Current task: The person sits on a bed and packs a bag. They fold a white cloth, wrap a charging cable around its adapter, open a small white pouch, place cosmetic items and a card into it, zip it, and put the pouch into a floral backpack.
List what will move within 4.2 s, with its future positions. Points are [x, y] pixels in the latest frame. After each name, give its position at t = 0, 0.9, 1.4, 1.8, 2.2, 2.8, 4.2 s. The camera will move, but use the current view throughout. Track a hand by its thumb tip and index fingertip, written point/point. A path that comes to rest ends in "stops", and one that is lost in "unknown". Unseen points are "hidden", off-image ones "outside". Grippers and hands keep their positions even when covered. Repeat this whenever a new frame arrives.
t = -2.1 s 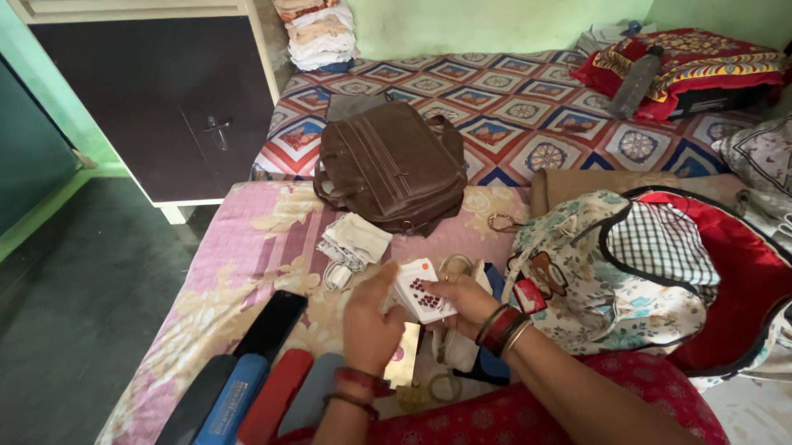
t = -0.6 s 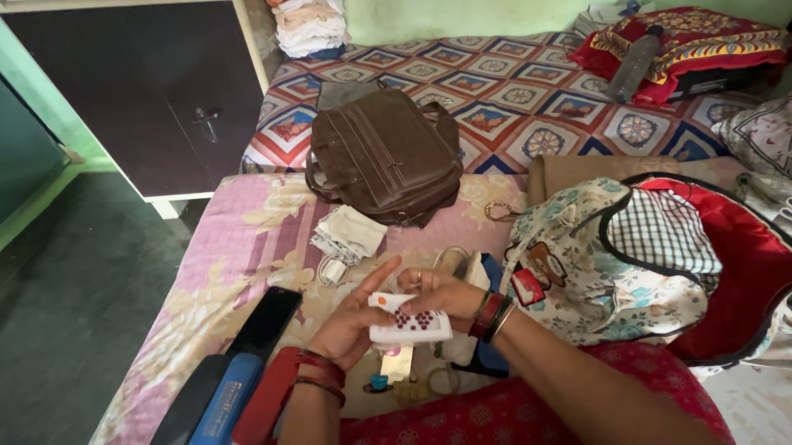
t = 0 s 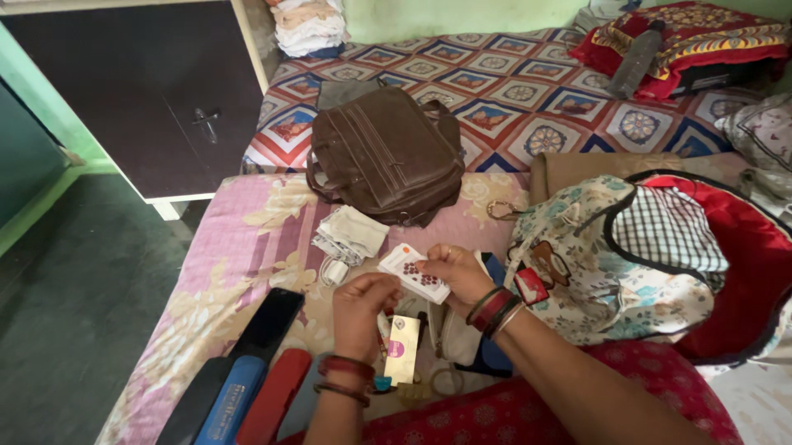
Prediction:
white packet with maroon dots: [416, 273] [369, 273] [344, 275] [388, 278] [440, 267] [452, 279] [452, 292]
small white zip pouch: [458, 329] [423, 302] [428, 298] [460, 300] [489, 290] [475, 299] [465, 299]
small white bottle: hidden hidden [363, 336] [363, 336] [363, 336] [363, 336] [358, 319]
left hand: [391, 284]/[396, 285] [361, 280]/[348, 264] [337, 282]/[317, 264] [380, 283]/[363, 261] [425, 276]/[413, 251] [424, 291]/[435, 271] [366, 321]/[348, 311]
right hand: [420, 263]/[431, 265] [405, 273]/[396, 257] [388, 310]/[389, 308] [444, 297]/[446, 292] [467, 309]/[475, 304] [464, 336]/[460, 296] [466, 326]/[447, 311]

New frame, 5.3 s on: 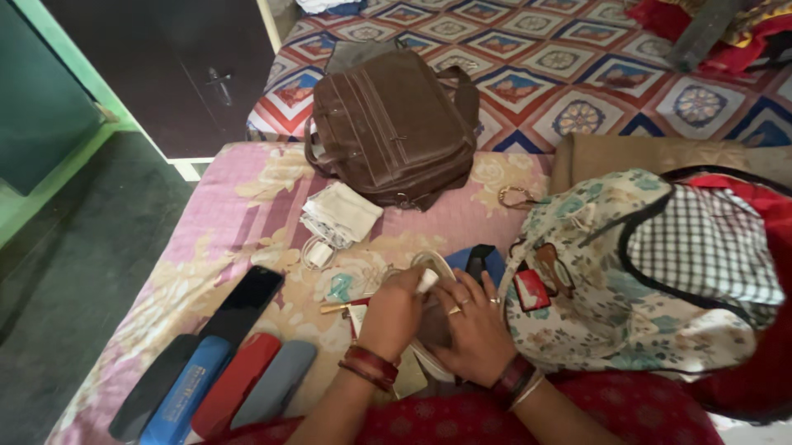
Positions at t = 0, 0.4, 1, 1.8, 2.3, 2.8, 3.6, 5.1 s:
white and orange tube: [358, 320] [358, 320] [368, 319] [442, 288] hidden hidden hidden hidden
red and gold cosmetic stick: [343, 307] [343, 307] [343, 307] [343, 307] [343, 307] [343, 307] [359, 297] hidden
left hand: [420, 292]/[423, 266] [356, 289]/[349, 291] [368, 321]/[346, 311] [435, 295]/[435, 274] [432, 297]/[430, 271] [356, 327]/[351, 321] [343, 308]/[348, 303] [387, 285]/[393, 281]
right hand: [430, 346]/[435, 287] [427, 339]/[433, 292] [429, 341]/[432, 292] [436, 339]/[438, 297] [436, 339]/[444, 298] [432, 326]/[435, 311] [432, 332]/[429, 316] [445, 323]/[434, 294]

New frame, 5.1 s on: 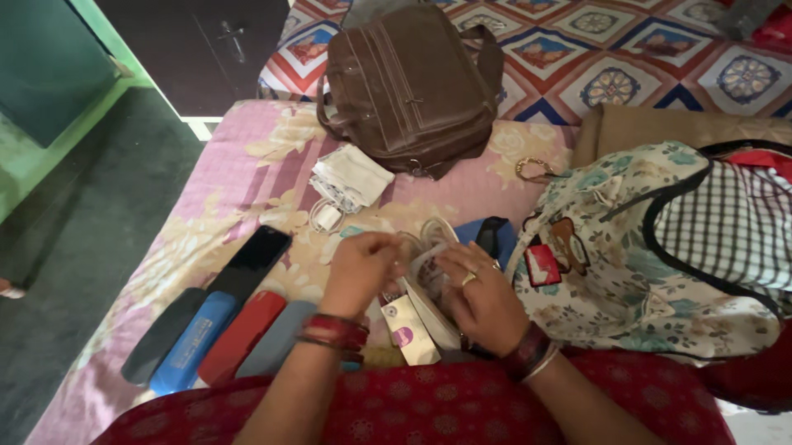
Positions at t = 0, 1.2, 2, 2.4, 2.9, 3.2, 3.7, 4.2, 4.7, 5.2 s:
small white zip pouch: [433, 287] [435, 288] [436, 281] [436, 281] [436, 281] [436, 281] [436, 281] [436, 281] [438, 287] [450, 295]
yellow hair clip: [384, 357] [384, 357] [384, 357] [384, 357] [390, 349] [389, 333] [414, 314] [439, 273] [434, 255] hidden
turquoise hair clip: [351, 232] [351, 232] [351, 232] [351, 232] [351, 232] [351, 232] [351, 232] [351, 232] [354, 205] [423, 206]
left hand: [393, 248]/[400, 245] [418, 244]/[410, 233] [359, 347]/[365, 331] [359, 348]/[360, 332] [374, 329]/[369, 328] [367, 297]/[371, 289] [382, 289]/[381, 292] [361, 250]/[345, 223] [368, 225]/[354, 224] [432, 238]/[425, 226]
right hand: [449, 289]/[440, 260] [436, 309]/[441, 263] [411, 397]/[383, 398] [403, 385]/[396, 377] [397, 370]/[384, 351] [396, 351]/[389, 326] [417, 328]/[419, 300] [438, 286]/[447, 259] [435, 264]/[434, 240] [453, 260]/[454, 244]

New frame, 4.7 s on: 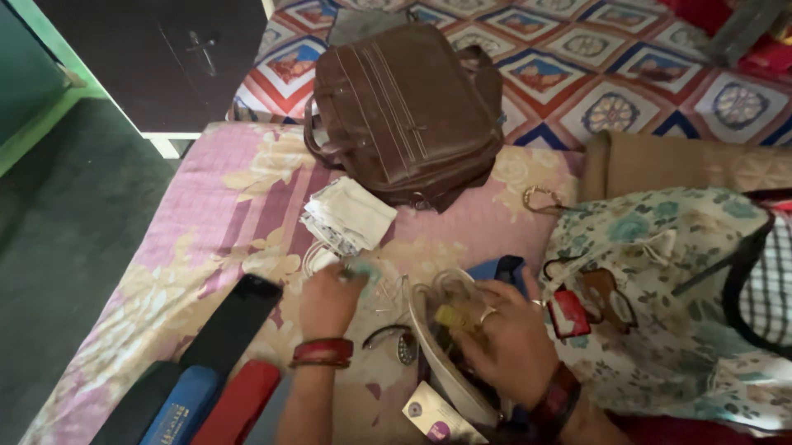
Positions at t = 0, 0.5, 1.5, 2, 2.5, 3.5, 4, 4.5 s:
small white zip pouch: [453, 349] [466, 354] [470, 355] [469, 346] [485, 308] stops
turquoise hair clip: [360, 271] [456, 293] hidden hidden hidden hidden hidden hidden
curved black hair clip: [384, 333] [384, 333] [384, 333] [386, 326] [387, 320] [382, 271] hidden hidden
left hand: [366, 275]/[348, 273] [449, 298]/[439, 283] [452, 313]/[457, 292] [373, 310]/[376, 306] [380, 332]/[373, 324] [399, 274]/[393, 273] [426, 359]/[409, 329] [414, 352]/[399, 328]
right hand: [457, 331]/[453, 303] [473, 322]/[473, 302] [474, 330]/[471, 306] [491, 305]/[471, 290] [517, 281]/[500, 262] [499, 289]/[494, 272] [477, 308]/[464, 295] [488, 298]/[475, 287]

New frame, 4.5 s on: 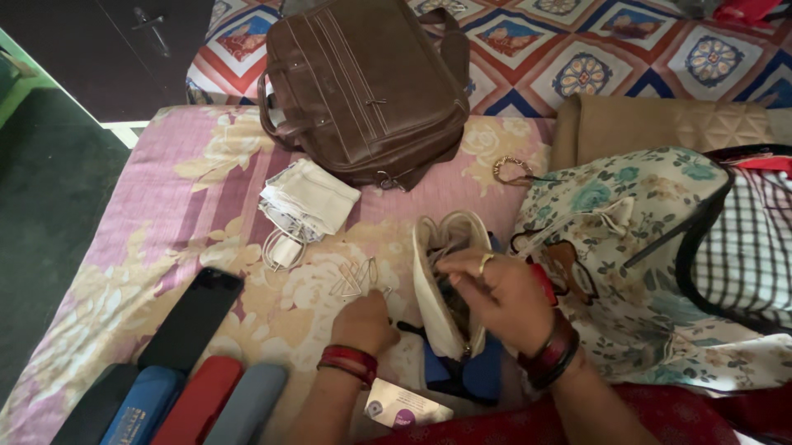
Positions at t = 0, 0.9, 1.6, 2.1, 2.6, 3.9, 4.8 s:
left hand: [392, 333]/[376, 310] [470, 251]/[464, 237] [336, 305]/[330, 303] [332, 289]/[331, 288] [342, 296]/[332, 290] [371, 303]/[364, 303] [384, 302]/[382, 304]
right hand: [456, 278]/[443, 267] [480, 254]/[465, 231] [424, 307]/[403, 290] [398, 337]/[384, 312] [419, 298]/[397, 298] [418, 296]/[397, 297] [427, 293]/[404, 292]

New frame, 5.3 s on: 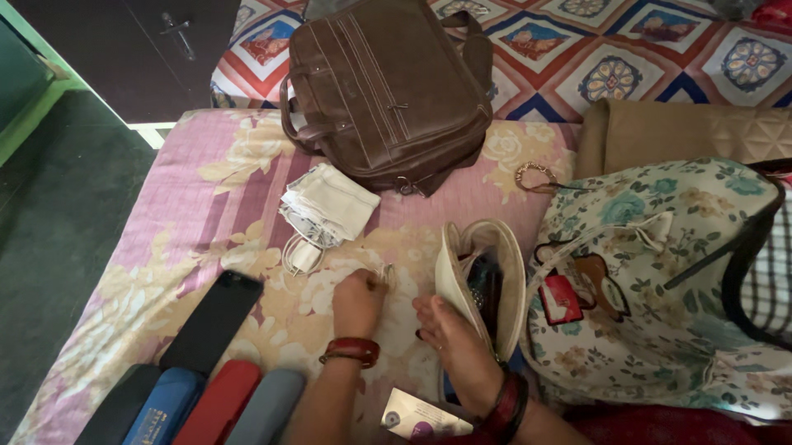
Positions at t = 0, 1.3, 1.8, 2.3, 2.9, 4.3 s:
gold card with purple circle: [424, 418] [424, 418] [424, 418] [424, 418] [424, 418] [416, 366]
left hand: [384, 285]/[375, 284] [405, 294]/[398, 277] [394, 231]/[395, 249] [475, 253]/[463, 253] [400, 319]/[399, 323] [402, 369]/[383, 367]
right hand: [443, 301]/[418, 302] [442, 303]/[412, 276] [535, 227]/[486, 223] [518, 235]/[475, 234] [503, 245]/[467, 231] [539, 232]/[494, 221]

